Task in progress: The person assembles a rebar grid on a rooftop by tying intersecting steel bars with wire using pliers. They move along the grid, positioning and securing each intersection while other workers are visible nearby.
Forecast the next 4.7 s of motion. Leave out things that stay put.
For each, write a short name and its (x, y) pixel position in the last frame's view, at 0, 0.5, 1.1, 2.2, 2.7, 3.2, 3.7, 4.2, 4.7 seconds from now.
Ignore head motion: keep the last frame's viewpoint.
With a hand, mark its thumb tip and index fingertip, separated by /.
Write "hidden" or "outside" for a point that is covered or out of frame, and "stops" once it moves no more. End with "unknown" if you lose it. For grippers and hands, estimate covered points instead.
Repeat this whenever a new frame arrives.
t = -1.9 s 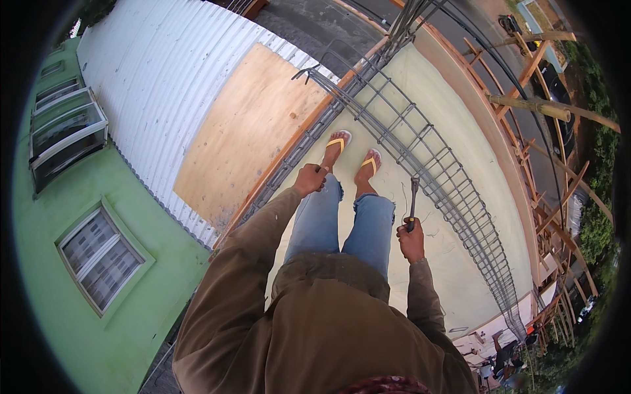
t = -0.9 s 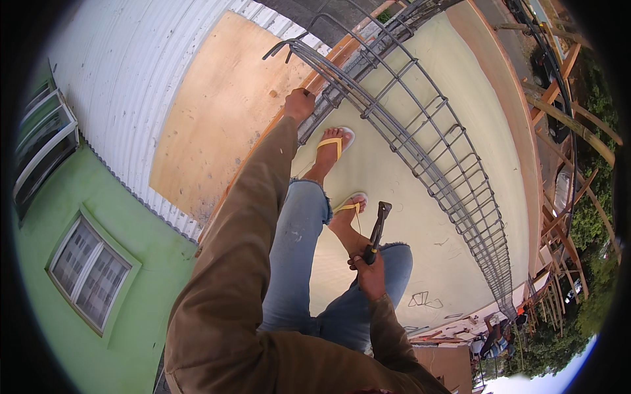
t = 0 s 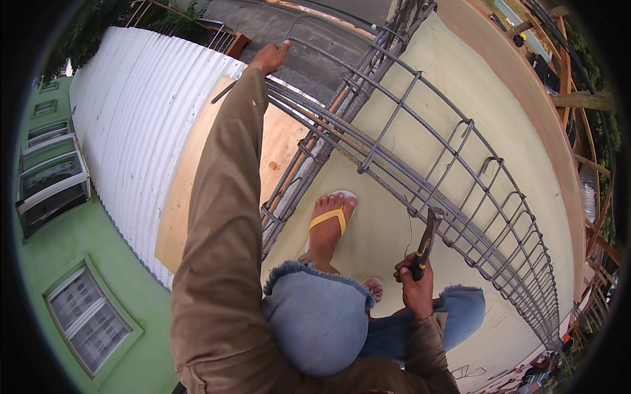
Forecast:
steel tying pliers with black and yellow handles: (425, 246) (421, 257) (408, 256) (407, 253) (408, 248) (393, 246) (411, 235) (435, 131) (438, 125)
right hand: (404, 269)/(407, 259) (407, 278)/(409, 270) (403, 278)/(404, 269) (399, 277)/(404, 265) (404, 271)/(406, 260) (395, 275)/(400, 260) (418, 260)/(421, 248) (447, 142)/(446, 132) (462, 147)/(454, 125)

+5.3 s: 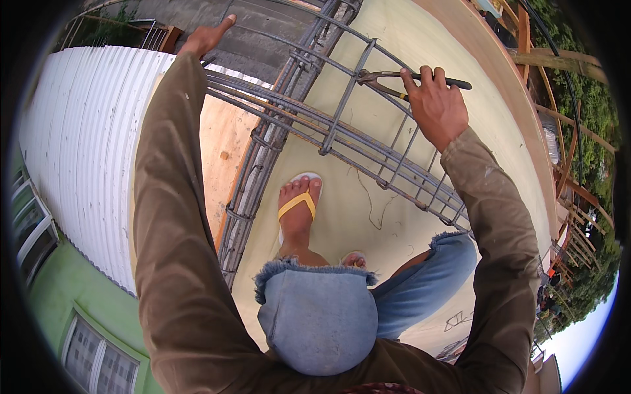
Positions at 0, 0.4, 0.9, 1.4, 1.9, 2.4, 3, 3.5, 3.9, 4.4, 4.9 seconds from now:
steel tying pliers with black and yellow handles: (404, 85) (398, 78) (405, 74) (403, 86) (407, 94) (419, 113) (430, 181) (390, 235) (383, 255) (402, 285) (434, 380)
left hand: (235, 18)/(211, 35) (236, 19)/(213, 31) (236, 18)/(212, 33) (238, 15)/(214, 36) (239, 18)/(216, 36) (240, 17)/(217, 32) (218, 18)/(219, 35) (296, 56)/(290, 46) (360, 196)/(350, 203) (349, 236)/(339, 240) (435, 332)/(411, 333)
right hand: (421, 93)/(410, 71) (420, 81)/(418, 69) (431, 71)/(425, 65) (414, 104)/(420, 97) (405, 102)/(415, 109) (435, 128)/(414, 109) (446, 209)/(426, 176) (405, 262)/(391, 233) (388, 283)/(381, 253) (387, 323)/(403, 278) outside/(433, 379)

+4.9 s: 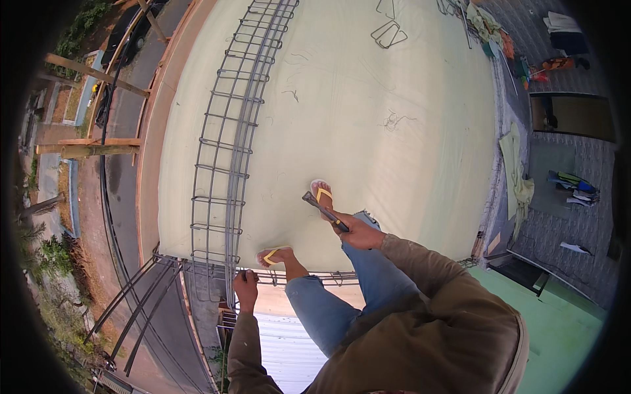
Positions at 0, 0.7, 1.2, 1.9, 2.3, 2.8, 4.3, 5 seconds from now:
steel tying pliers with black and yellow handles: (326, 212) (445, 186) (432, 103) (438, 3) outside hidden outside outside
left hand: (248, 270)/(252, 274) (261, 181)/(262, 187) (253, 128)/(249, 133) outside outside outside outside outside
right hand: (343, 237)/(328, 210) (450, 202)/(445, 193) (438, 119)/(427, 110) (427, 62)/(419, 63) outside outside outside outside

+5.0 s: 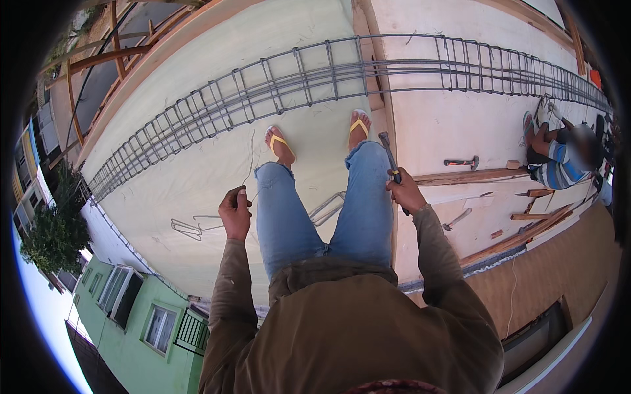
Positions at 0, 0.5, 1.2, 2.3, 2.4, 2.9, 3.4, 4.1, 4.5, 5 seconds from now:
steel tying pliers with black and yellow handles: (392, 167) (419, 117) hidden (409, 108) stops
thin piece of tie wire: (250, 165) (341, 113) (311, 57) (295, 71) (306, 67) (321, 65) (338, 96) stops
long steel rebar rod: (330, 68) (330, 68) (330, 68) (330, 68) (330, 68) (330, 68) (362, 64) (360, 57) (358, 64) (361, 61)
left hand: (242, 191)/(246, 189) (330, 128)/(333, 127) (308, 74)/(310, 70) (302, 77)/(312, 85) (312, 77)/(319, 85) (323, 75)/(326, 78) (339, 95)/(341, 98) (334, 96)/(337, 99) stops
right hand: (389, 183)/(391, 175) (416, 127)/(423, 122) (382, 83)/(382, 77) (337, 103)/(341, 104) (337, 105)/(342, 110) (342, 103)/(341, 103) (368, 64)/(372, 62) stops

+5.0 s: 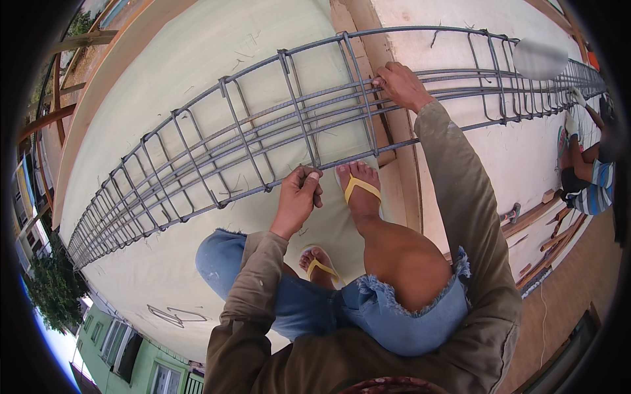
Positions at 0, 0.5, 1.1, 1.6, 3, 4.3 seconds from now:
long steel rebar rod: (355, 85) (352, 85) (336, 85) (332, 90) (376, 81) (303, 96)
left hand: (316, 173)/(321, 177) (328, 175)/(331, 180) (331, 170)/(333, 171) (321, 174)/(324, 174) (312, 178)/(315, 179) (328, 175)/(332, 179)
right hand: (370, 81)/(374, 80) (377, 89)/(382, 82) (389, 88)/(389, 81) (395, 92)/(396, 88) (394, 85)/(396, 77) (407, 72)/(407, 68)

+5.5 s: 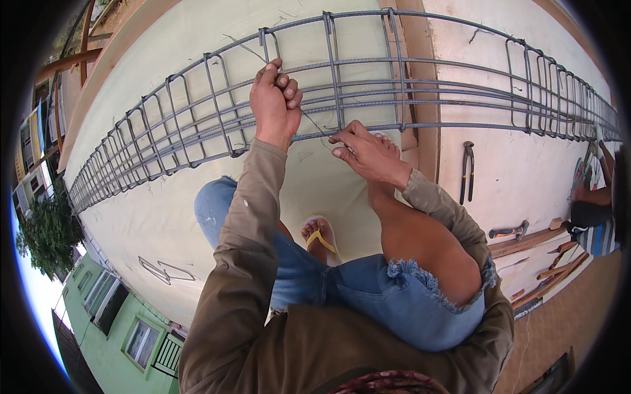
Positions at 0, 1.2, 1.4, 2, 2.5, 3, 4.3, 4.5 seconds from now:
thin piece of tie wire: (276, 75) (388, 78) (386, 72) (389, 69) (398, 61) (386, 54) (401, 55) (398, 57)
long steel rebar rod: (335, 63) (358, 59) (355, 62) (359, 65) (358, 66) (352, 64) stops
left hand: (271, 65)/(281, 60) (386, 76)/(388, 71) (391, 70)/(390, 65) (393, 67)/(392, 64) (393, 56)/(389, 58) (398, 62)/(394, 59) (404, 62)/(409, 73) (400, 62)/(405, 72)
right hand: (336, 151)/(336, 141) (421, 54)/(419, 52) (420, 54)/(418, 53) (420, 55)/(419, 55) (408, 52)/(407, 49) (381, 32)/(383, 28) (403, 39)/(405, 43) (400, 41)/(403, 42)

